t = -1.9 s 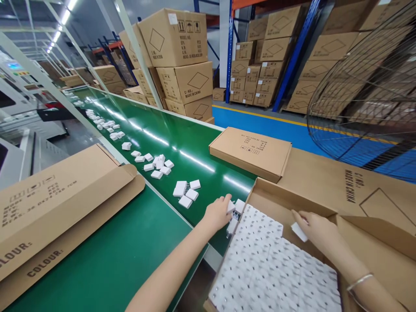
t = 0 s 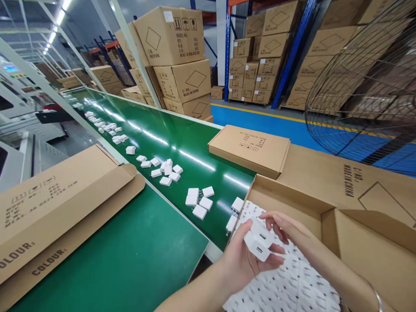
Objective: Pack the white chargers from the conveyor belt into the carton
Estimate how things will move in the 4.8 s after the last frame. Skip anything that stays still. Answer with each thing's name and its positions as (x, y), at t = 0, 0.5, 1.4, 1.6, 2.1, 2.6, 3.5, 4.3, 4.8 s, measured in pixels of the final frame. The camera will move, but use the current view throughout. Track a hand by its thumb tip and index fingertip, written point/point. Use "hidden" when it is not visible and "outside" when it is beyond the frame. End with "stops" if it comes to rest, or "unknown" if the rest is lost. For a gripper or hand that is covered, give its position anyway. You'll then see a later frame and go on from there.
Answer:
pair of white chargers: (259, 240) (337, 232) hidden hidden hidden hidden hidden hidden hidden
pair of white chargers: (202, 208) (202, 208) (225, 218) (260, 254) (319, 224) hidden hidden hidden hidden
stack of four white chargers: hidden hidden (203, 206) (203, 206) (207, 204) (212, 208) (195, 203) (209, 207) (226, 188)
left hand: (247, 218)/(273, 234) (350, 249)/(332, 223) (225, 232)/(231, 224) (259, 259)/(262, 240) (208, 221)/(215, 214) (206, 219)/(211, 212) (201, 209)/(198, 200) (206, 216)/(206, 205) (213, 211)/(217, 207)
right hand: (273, 215)/(260, 219) (350, 219)/(333, 218) (302, 228)/(294, 222) (278, 234)/(260, 228) (311, 221)/(312, 219) (299, 220)/(294, 219) (231, 202)/(222, 202) (216, 218)/(208, 201) (229, 190)/(228, 182)

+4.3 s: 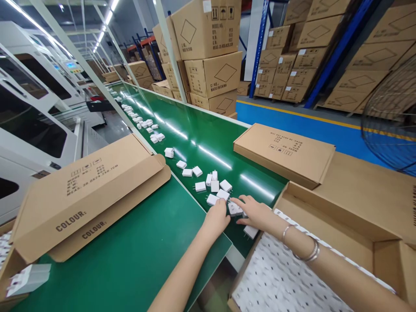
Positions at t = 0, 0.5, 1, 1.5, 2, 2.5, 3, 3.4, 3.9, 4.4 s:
stack of four white chargers: (234, 209) (260, 193) (345, 270) (363, 276) (328, 210) hidden hidden hidden hidden hidden
pair of white chargers: hidden hidden (256, 214) (263, 201) (270, 205) (277, 245) (306, 259) hidden hidden hidden
pair of white chargers: hidden hidden hidden hidden (236, 196) (236, 196) (236, 196) (240, 196) (237, 199) (289, 266)
left hand: (228, 217)/(229, 205) (238, 214)/(242, 209) (251, 218)/(253, 208) (258, 208)/(260, 200) (276, 217)/(275, 196) (285, 254)/(285, 236) (283, 264)/(290, 229) (235, 201)/(246, 199) (234, 204)/(242, 194) (288, 275)/(288, 243)
right hand: (239, 221)/(232, 202) (262, 195)/(258, 185) (350, 241)/(316, 231) (346, 251)/(323, 240) (327, 206)/(319, 205) (290, 206)/(285, 201) (320, 249)/(302, 240) (313, 217)/(308, 220) (282, 219)/(276, 211) (277, 226)/(272, 238)

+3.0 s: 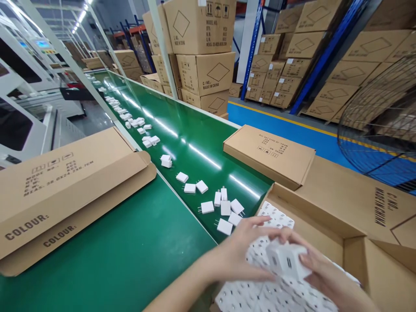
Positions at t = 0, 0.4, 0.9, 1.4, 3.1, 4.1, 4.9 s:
pair of white chargers: (222, 202) (227, 196) (224, 200) (272, 271) hidden hidden hidden
pair of white chargers: hidden hidden hidden hidden (225, 217) (275, 260) (294, 294)
left hand: (266, 266)/(274, 231) (222, 202)/(233, 200) (221, 204)/(229, 195) (271, 276)/(271, 245) (227, 222)/(225, 210) (278, 280)/(277, 252) (290, 300)/(300, 276)
right hand: (301, 250)/(285, 240) (295, 217)/(290, 219) (267, 220)/(262, 212) (262, 227)/(256, 240) (341, 203)/(312, 210) (295, 243)/(276, 237) (297, 255)/(280, 258)

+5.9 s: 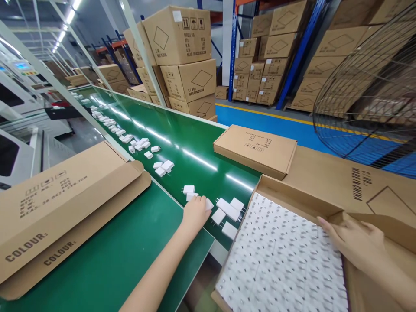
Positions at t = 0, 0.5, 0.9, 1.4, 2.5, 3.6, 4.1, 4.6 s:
stack of four white chargers: (207, 205) (218, 207) (225, 200) (228, 193) (224, 191) (292, 247) (272, 188) hidden
pair of white chargers: hidden (193, 195) (193, 195) (193, 195) (208, 204) (236, 211) (203, 213) (200, 216)
left hand: (210, 210)/(208, 206) (214, 218)/(214, 212) (214, 216)/(213, 206) (221, 200)/(224, 188) (207, 207)/(214, 194) (236, 224)/(238, 209) (240, 230)/(242, 215) (243, 236)/(246, 218)
right hand: (320, 219)/(319, 224) (220, 204)/(224, 200) (229, 199)/(228, 192) (226, 196)/(224, 186) (220, 194)/(221, 187) (295, 218)/(272, 232) (267, 188)/(271, 187) (257, 192)/(256, 187)

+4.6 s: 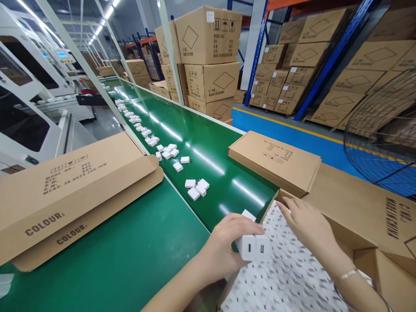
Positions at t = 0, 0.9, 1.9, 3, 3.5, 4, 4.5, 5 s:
pair of white chargers: (254, 248) (320, 234) hidden hidden hidden hidden hidden hidden
pair of white chargers: (248, 217) (245, 221) (252, 226) (348, 289) (342, 239) hidden hidden hidden
pair of white chargers: (194, 193) (194, 193) (194, 193) (194, 193) (219, 222) (222, 224) (230, 226) (250, 261)
left hand: (263, 258)/(269, 238) (235, 230)/(246, 223) (247, 214)/(264, 228) (264, 241)/(264, 236) (206, 225)/(217, 216) (216, 229)/(219, 219) (225, 232)/(231, 215) (233, 259)/(245, 244)
right hand: (275, 207)/(272, 201) (315, 220)/(314, 225) (301, 220)/(291, 218) (320, 246)/(314, 266) (337, 228)/(341, 235) (325, 227)/(322, 225) (229, 213)/(232, 209) (247, 223)/(243, 237)

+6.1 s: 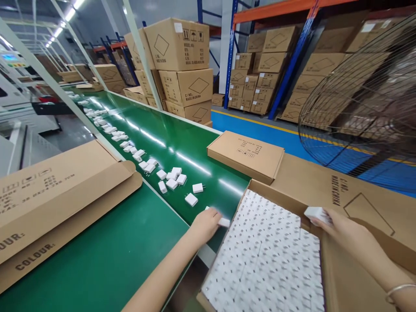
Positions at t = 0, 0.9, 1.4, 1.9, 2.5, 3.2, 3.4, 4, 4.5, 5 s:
stack of four white chargers: (223, 222) (220, 217) (188, 202) (189, 209) (187, 209) (203, 213) (203, 214) (258, 226) (263, 233) (259, 237)
pair of white chargers: hidden hidden hidden (166, 190) (166, 190) (166, 190) (166, 190) (181, 199) (199, 196) (214, 191)
left hand: (217, 223)/(221, 221) (214, 223)/(217, 215) (190, 208)/(190, 200) (190, 215)/(189, 206) (190, 215)/(189, 205) (195, 218)/(196, 211) (198, 219)/(200, 219) (182, 210)/(190, 209) (194, 209)/(204, 202) (211, 218)/(216, 210)

